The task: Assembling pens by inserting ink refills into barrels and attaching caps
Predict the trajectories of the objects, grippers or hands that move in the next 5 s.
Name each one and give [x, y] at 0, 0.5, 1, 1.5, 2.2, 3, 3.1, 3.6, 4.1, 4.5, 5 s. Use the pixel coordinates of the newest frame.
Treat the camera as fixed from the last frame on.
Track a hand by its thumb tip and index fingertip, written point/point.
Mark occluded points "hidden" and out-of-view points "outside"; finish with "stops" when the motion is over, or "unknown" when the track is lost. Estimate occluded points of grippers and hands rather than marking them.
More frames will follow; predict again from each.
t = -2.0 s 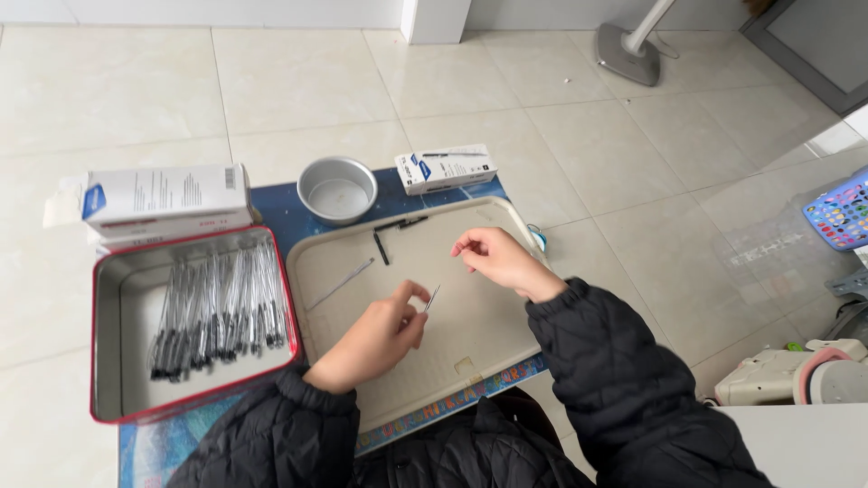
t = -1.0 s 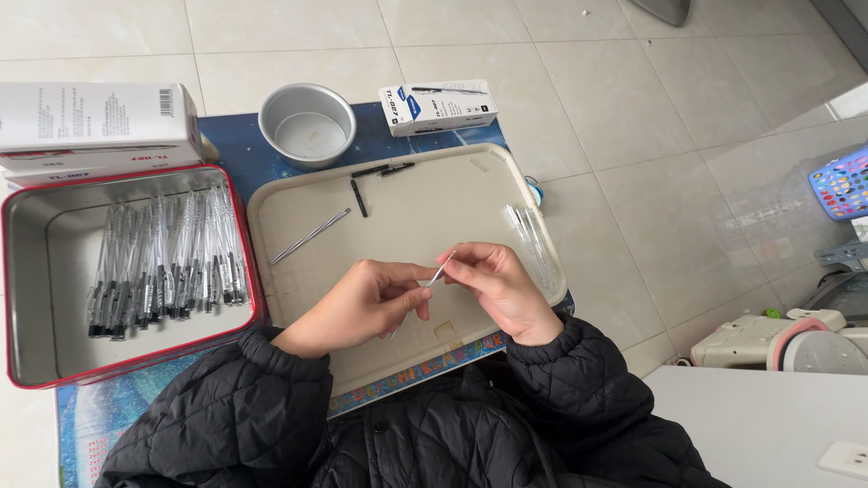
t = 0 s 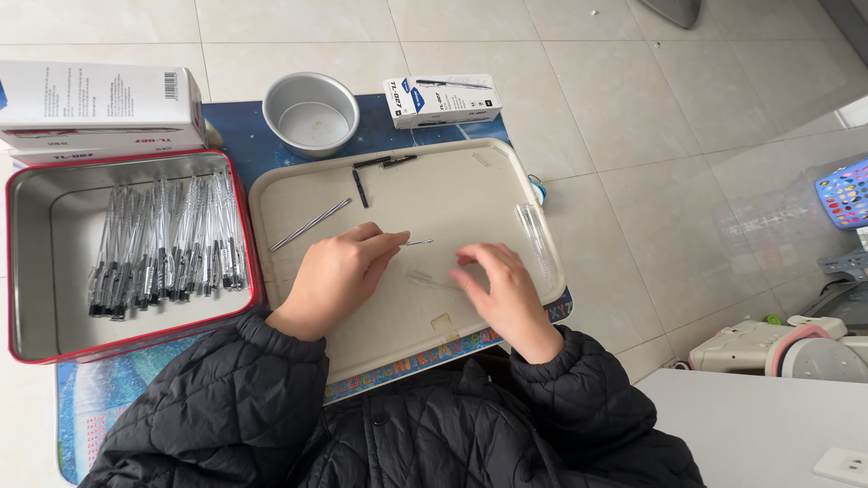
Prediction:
thin ink refill: [410, 243] [410, 245] [413, 250] [374, 234] hidden hidden hidden hidden hidden hidden hidden
clear pen barrel: [437, 281] [442, 252] [437, 255] [427, 261] [483, 256] [447, 262] [436, 263] [422, 270] stops
black pen cap: [359, 187] [359, 187] [359, 187] [359, 187] [366, 205] [376, 233] [381, 235] [395, 242] [396, 240] [404, 245] [420, 253]
left hand: [389, 245]/[400, 245] [385, 246]/[398, 245] [386, 249]/[397, 250] [396, 256]/[424, 243] [357, 188]/[353, 194] [373, 238]/[389, 209] [384, 242]/[401, 224] [383, 226]/[404, 214] [381, 224]/[399, 213] [394, 233]/[404, 208] [412, 250]/[425, 226]
right hand: [453, 267]/[455, 258] [456, 258]/[446, 245] [451, 262]/[437, 246] [433, 263]/[417, 252] [490, 259]/[470, 240] [455, 266]/[432, 250] [444, 267]/[422, 252] [434, 270]/[412, 260] [435, 269]/[416, 256] [433, 269]/[415, 256] [435, 262]/[415, 248]

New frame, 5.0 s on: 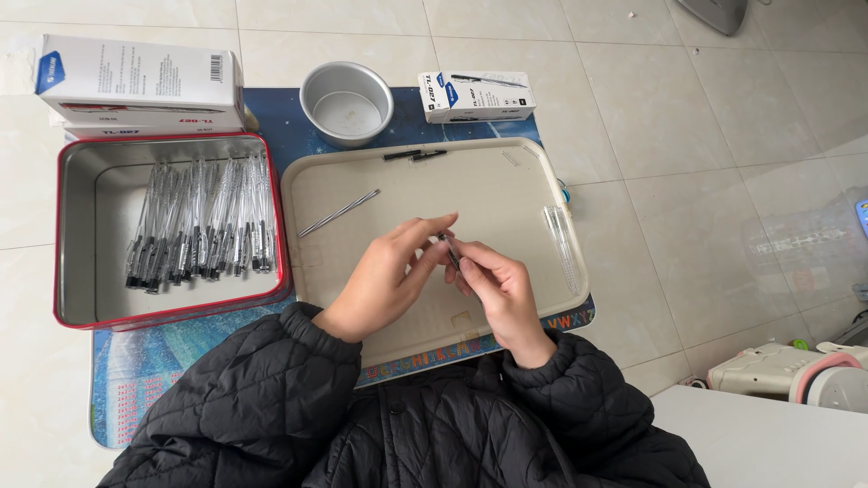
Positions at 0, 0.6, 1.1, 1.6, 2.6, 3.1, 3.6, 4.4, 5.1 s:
thin ink refill: [340, 214] [340, 214] [340, 214] [340, 214] [372, 199] [430, 213] [452, 243] [455, 228] [448, 218]
clear pen barrel: [457, 263] [446, 259] [139, 209] hidden hidden hidden hidden hidden hidden
clear pen barrel: [557, 240] [557, 240] [557, 240] [557, 240] [557, 240] [557, 240] [557, 240] [557, 240] [490, 250]
black pen cap: [448, 248] [425, 235] [118, 250] hidden hidden hidden hidden hidden hidden
left hand: [441, 245]/[455, 221] [406, 215]/[417, 218] [113, 268]/[108, 265] [273, 247]/[283, 249] [349, 191]/[342, 197] [422, 232]/[428, 201] [443, 252]/[464, 211] [442, 247]/[456, 225] [424, 233]/[446, 220]
right hand: [462, 259]/[443, 243] [458, 269]/[442, 249] [506, 258]/[493, 242] [499, 264]/[484, 254] [522, 168]/[518, 162] [485, 166]/[482, 162] [485, 198]/[468, 191] [466, 218]/[453, 212] [489, 251]/[484, 240]

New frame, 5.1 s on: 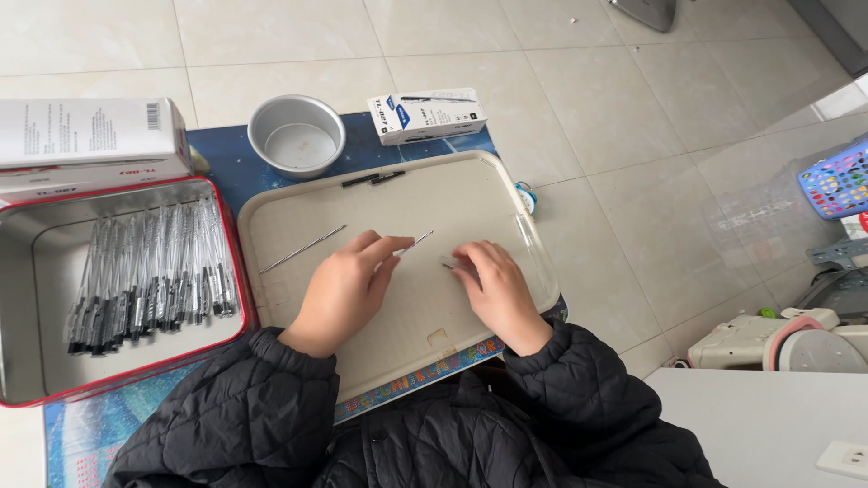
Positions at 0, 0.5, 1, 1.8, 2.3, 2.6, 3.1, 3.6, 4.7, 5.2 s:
thin ink refill: [411, 244] [426, 252] [404, 261] hidden hidden hidden hidden hidden hidden hidden
thin ink refill: [304, 248] [304, 248] [304, 248] [304, 248] [304, 248] [304, 248] [304, 248] [304, 248] [304, 248] [332, 238]
clear pen barrel: [457, 268] [451, 250] [443, 263] [519, 244] [493, 254] [468, 274] [449, 282] [460, 290] [134, 315] hidden
black pen cap: [388, 178] [388, 178] [388, 178] [398, 175] [449, 222] [432, 254] [425, 270] [440, 279] [134, 340] hidden
left hand: [389, 261]/[410, 245] [374, 264]/[405, 261] [363, 253]/[391, 244] [378, 195]/[383, 192] [441, 228]/[434, 227] [425, 256]/[429, 248] [421, 273]/[430, 267] [432, 284]/[437, 277] [142, 315]/[143, 320] [295, 262]/[303, 265]
right hand: [457, 269]/[452, 258] [459, 252]/[445, 244] [442, 266]/[427, 252] [508, 254]/[497, 238] [482, 263]/[471, 248] [461, 281]/[448, 263] [442, 289]/[429, 265] [447, 292]/[434, 266] [500, 267]/[488, 252] [510, 176]/[506, 167]

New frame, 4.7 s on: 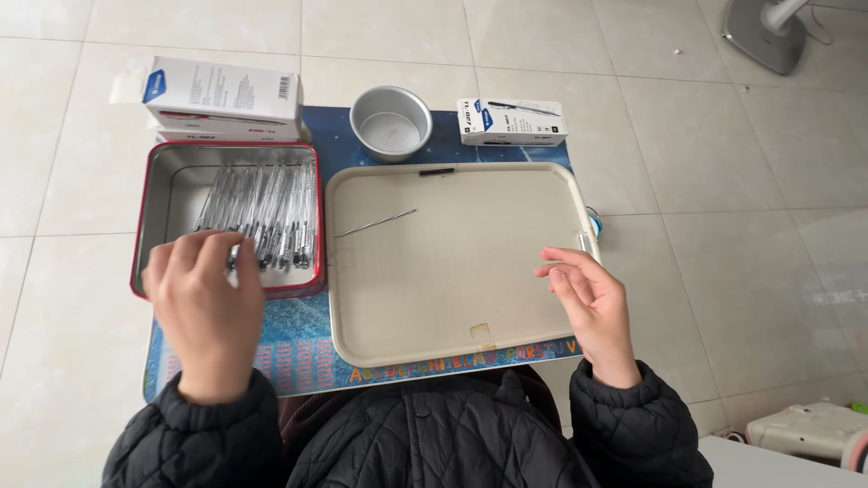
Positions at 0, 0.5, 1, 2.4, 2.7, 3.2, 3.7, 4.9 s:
thin ink refill: [376, 224] [401, 215] [436, 226] [469, 248] [469, 247] [465, 244] [470, 250] hidden
clear pen barrel: [586, 247] [586, 247] [586, 247] [586, 247] [577, 246] [518, 254] [502, 260] [537, 264]
black pen cap: [435, 172] [435, 172] [435, 172] [435, 172] [435, 172] [435, 172] [435, 172] [498, 230]
left hand: [242, 241]/[242, 246] [364, 230]/[370, 233] [413, 232]/[404, 238] [445, 251]/[440, 255] [444, 250]/[440, 251] [437, 242]/[431, 248] [450, 247]/[443, 253] [478, 227]/[482, 234]
right hand: [552, 272]/[543, 256] [580, 191]/[577, 182] [554, 187]/[550, 184] [511, 242]/[504, 232] [578, 257]/[585, 260] [516, 259]/[517, 255] [501, 266]/[500, 260] [523, 263]/[535, 254]

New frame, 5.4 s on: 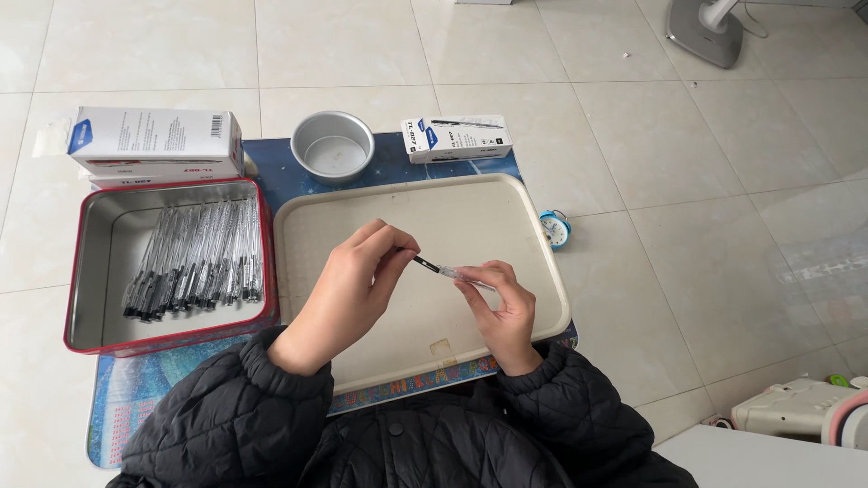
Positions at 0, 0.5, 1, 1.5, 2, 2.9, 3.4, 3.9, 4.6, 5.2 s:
clear pen barrel: [469, 278] [478, 288] [469, 299] [177, 241] [135, 320] hidden hidden hidden hidden hidden
black pen cap: [426, 263] [451, 269] [439, 280] [137, 282] [58, 340] hidden hidden hidden hidden hidden
small white cardboard pen box: [456, 138] [456, 138] [456, 138] [456, 138] [425, 148] [396, 320] [392, 333] [401, 329] [408, 329] [410, 328]
left hand: [406, 249]/[414, 254] [439, 254]/[431, 258] [438, 275]/[422, 253] [126, 289]/[112, 285] [36, 337]/outside [327, 395]/[328, 372] [197, 293]/[170, 299] outside [238, 284]/[201, 280] [287, 466]/outside
right hand: [457, 282]/[460, 272] [456, 284]/[461, 273] [450, 288]/[450, 281] [468, 193]/[462, 166] [417, 179]/[384, 114] [359, 376]/[366, 331] [381, 405]/[374, 369] [365, 381]/[379, 313] [369, 388]/[391, 316] [367, 376]/[398, 311]

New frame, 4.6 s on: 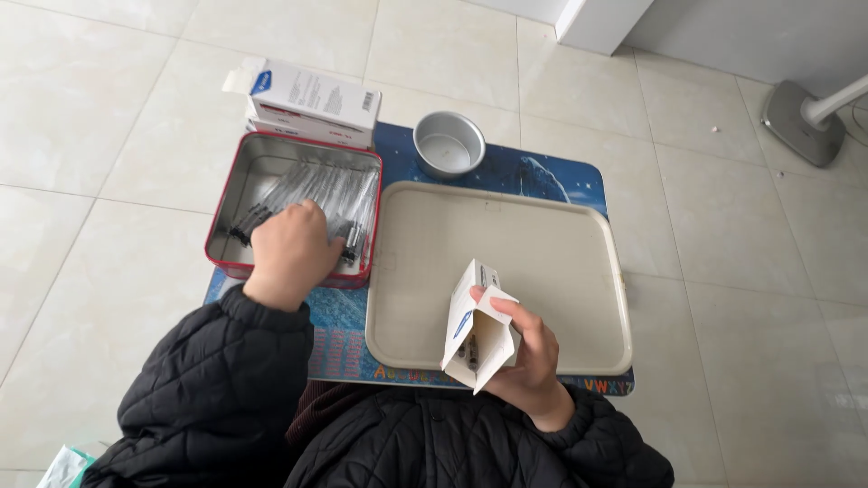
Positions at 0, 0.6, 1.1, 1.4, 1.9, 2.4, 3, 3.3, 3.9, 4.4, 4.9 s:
small white cardboard pen box: [479, 325] [483, 322] [480, 322] [482, 322] [481, 319] [481, 322] [456, 325] [454, 324] [452, 322] [496, 334] [493, 328]
clear pen with black cap: hidden [438, 367] [471, 383] hidden hidden hidden hidden hidden hidden hidden hidden
clear pen with black cap: hidden hidden hidden hidden hidden [223, 451] [223, 451] [223, 451] [197, 409] [490, 391] hidden
left hand: [338, 242]/[309, 229] [387, 405]/[367, 425] [494, 449]/[483, 422] [432, 380]/[451, 330] [352, 238]/[330, 239] [373, 274]/[357, 277] [248, 459]/[235, 452] [229, 458]/[214, 460] [198, 409]/[143, 421] [494, 472]/[497, 417] [348, 247]/[338, 254]

